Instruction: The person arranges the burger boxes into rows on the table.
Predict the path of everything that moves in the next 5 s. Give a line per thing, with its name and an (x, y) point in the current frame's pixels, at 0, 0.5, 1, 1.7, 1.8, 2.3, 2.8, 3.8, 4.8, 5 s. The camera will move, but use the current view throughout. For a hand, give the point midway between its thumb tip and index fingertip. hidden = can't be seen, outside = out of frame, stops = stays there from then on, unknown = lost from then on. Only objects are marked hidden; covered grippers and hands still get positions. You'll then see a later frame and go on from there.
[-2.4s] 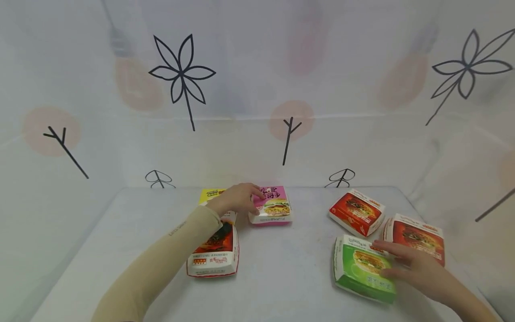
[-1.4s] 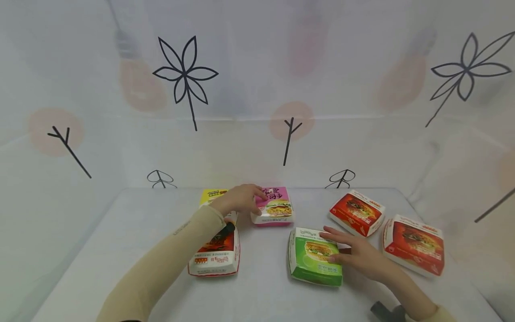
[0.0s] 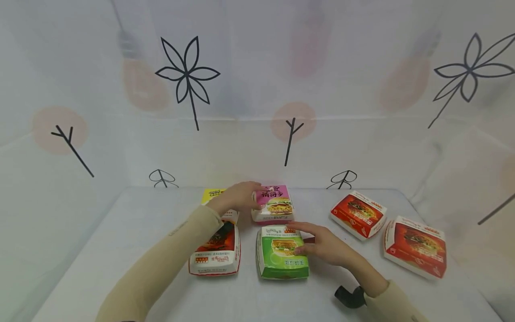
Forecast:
left hand: (271, 199) (268, 207) (273, 236) (276, 245) (276, 246) (277, 250) (277, 252) (273, 243) (282, 253) (282, 254)

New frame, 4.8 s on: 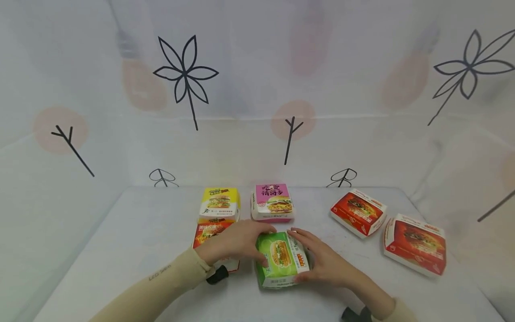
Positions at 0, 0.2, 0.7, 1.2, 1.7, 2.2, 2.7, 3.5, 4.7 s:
left hand: (281, 250) (281, 251) (281, 254) (275, 246) (270, 241) (270, 237) (273, 236) (277, 241) (279, 245)
right hand: (296, 256) (297, 255) (297, 257) (304, 257) (308, 260) (303, 263) (293, 271) (291, 260) (296, 260)

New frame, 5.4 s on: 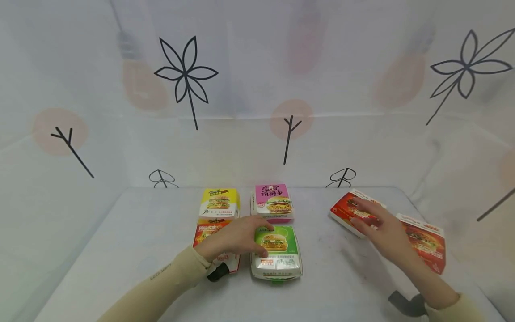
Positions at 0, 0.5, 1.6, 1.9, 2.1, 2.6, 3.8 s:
red and white burger box: (357, 214) (357, 214) (358, 213) (350, 213) (344, 212) (332, 209) (324, 208)
right hand: (361, 211) (391, 188) (379, 202) (371, 203) (364, 202) (350, 199) (343, 198)

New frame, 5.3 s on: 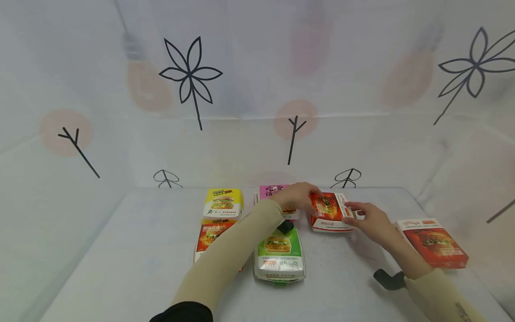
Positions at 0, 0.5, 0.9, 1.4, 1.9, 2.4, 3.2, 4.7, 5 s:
left hand: (329, 207) (328, 206) (324, 202) (320, 200) (323, 201) (325, 202) (330, 203) (333, 207) (333, 207)
right hand: (352, 214) (345, 209) (344, 211) (346, 213) (352, 221) (354, 224) (347, 220) (350, 214) (367, 211)

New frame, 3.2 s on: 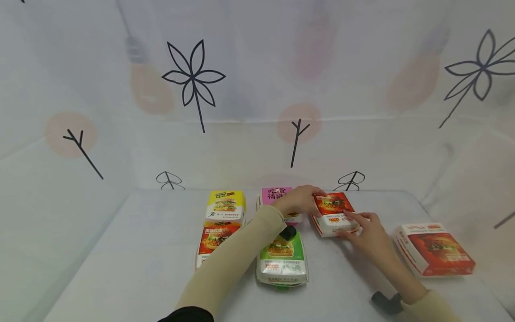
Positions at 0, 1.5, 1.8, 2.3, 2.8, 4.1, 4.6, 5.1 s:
red and white burger box: (435, 250) (435, 250) (435, 250) (435, 250) (432, 252) (364, 258) (357, 259) (357, 259)
right hand: (350, 224) (353, 218) (370, 215) (433, 230) (456, 246) (381, 252) (372, 254) (372, 253)

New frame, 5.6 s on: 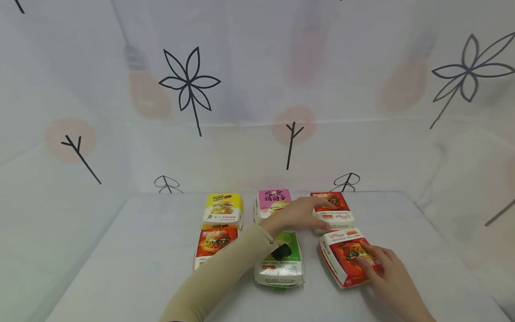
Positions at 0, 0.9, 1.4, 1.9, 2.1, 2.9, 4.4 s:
left hand: (342, 219) (343, 255) (342, 257) (343, 258) (344, 259) (343, 257) (344, 254)
right hand: (366, 251) (365, 251) (375, 257) (379, 260) (374, 257) (375, 267) (384, 264)

